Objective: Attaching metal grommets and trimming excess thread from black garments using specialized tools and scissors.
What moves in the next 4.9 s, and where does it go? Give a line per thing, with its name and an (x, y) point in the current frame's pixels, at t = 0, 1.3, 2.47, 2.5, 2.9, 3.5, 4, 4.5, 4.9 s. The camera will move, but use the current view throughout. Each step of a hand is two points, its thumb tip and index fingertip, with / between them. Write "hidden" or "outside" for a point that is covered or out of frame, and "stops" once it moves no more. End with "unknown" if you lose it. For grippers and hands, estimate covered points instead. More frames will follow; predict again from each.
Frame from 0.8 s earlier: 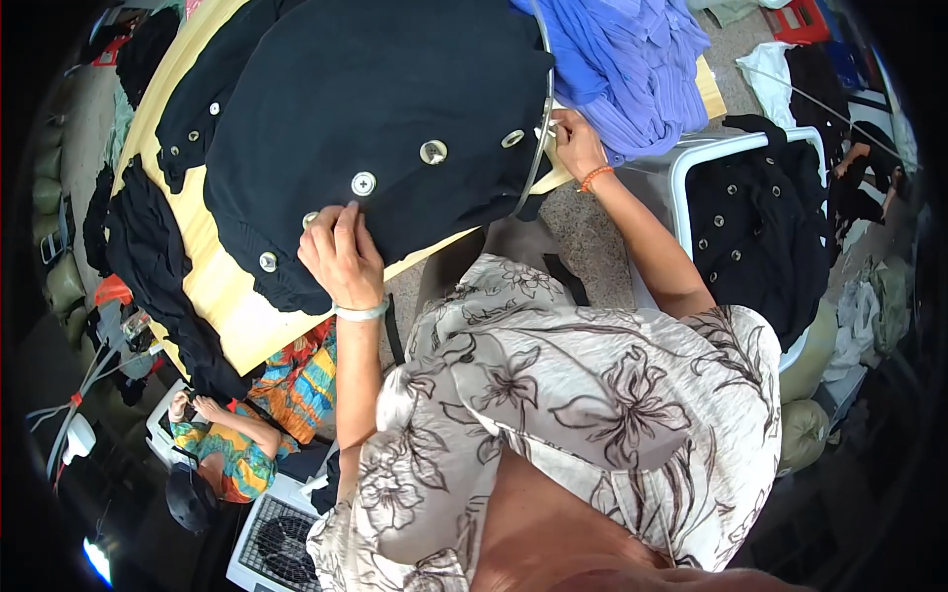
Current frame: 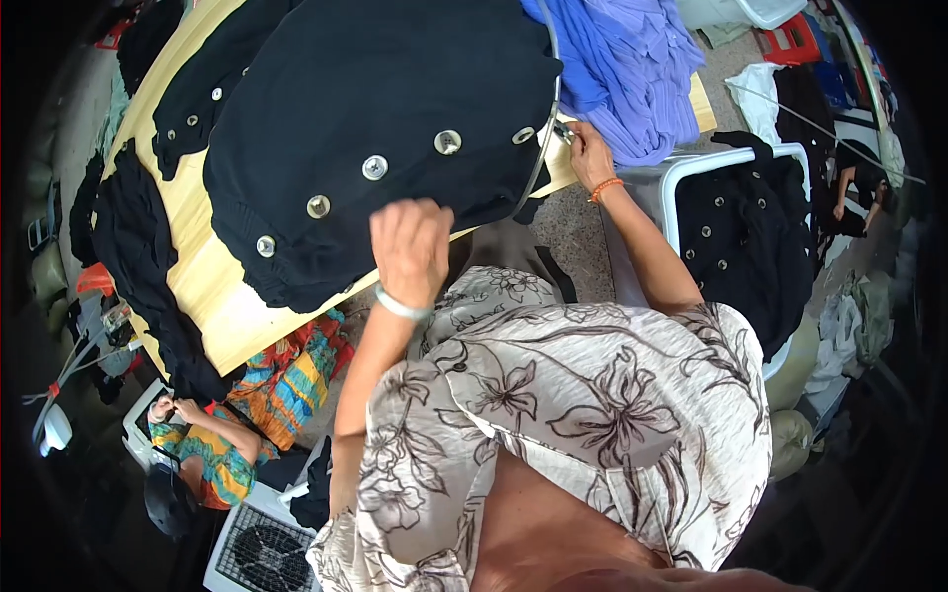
red-handled tool with long metal shaft: hidden hidden (582, 155) (574, 164) (541, 175) (544, 175) (520, 181) (491, 180) (433, 186)
left hand: (445, 222)/(446, 216) (450, 182)/(453, 172) (433, 167)/(437, 162) (433, 166)/(438, 162) (430, 166)/(434, 161) (381, 184)/(367, 178) (375, 198)/(373, 194) (380, 195)/(378, 193) (383, 195)/(377, 194)
right hand: (575, 136)/(569, 126) outside (620, 168)/(615, 142) (616, 175)/(611, 153) (595, 194)/(592, 171) (594, 183)/(572, 162) (573, 184)/(548, 163) (553, 189)/(530, 165) (497, 195)/(475, 164)

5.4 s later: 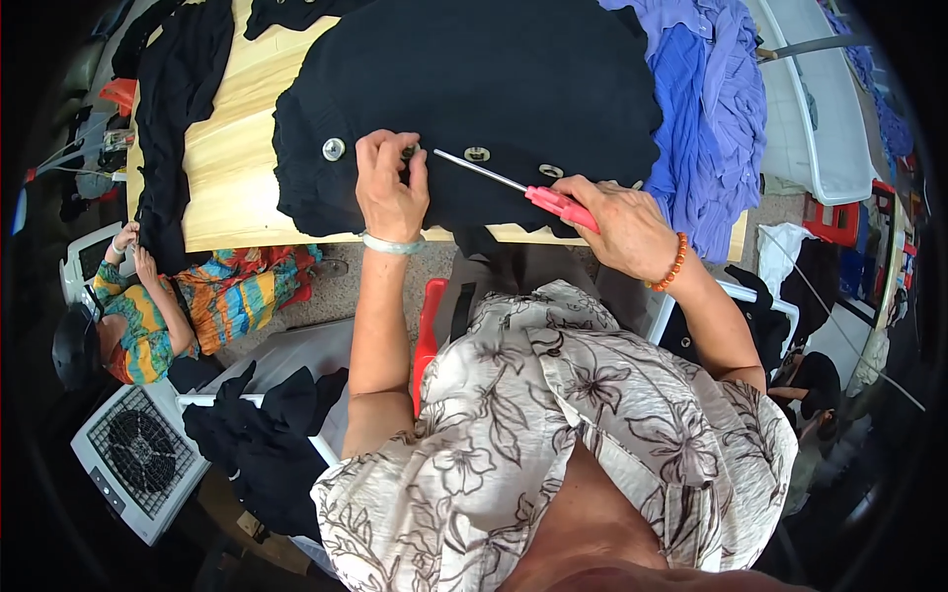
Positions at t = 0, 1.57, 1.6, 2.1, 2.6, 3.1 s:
red-handled tool with long metal shaft: (526, 191) (564, 227) (583, 226) (634, 259) (645, 264) (649, 262)
left hand: (414, 152)/(407, 137) (497, 172)/(500, 152) (519, 178)/(528, 156) (586, 186)/(596, 178) (599, 181)/(606, 175) (602, 189)/(601, 188)
right hand: (575, 218)/(564, 186) (588, 262)/(585, 230) (605, 264)/(606, 233) (652, 296)/(658, 275) (660, 301)/(665, 284) (663, 298)/(669, 281)

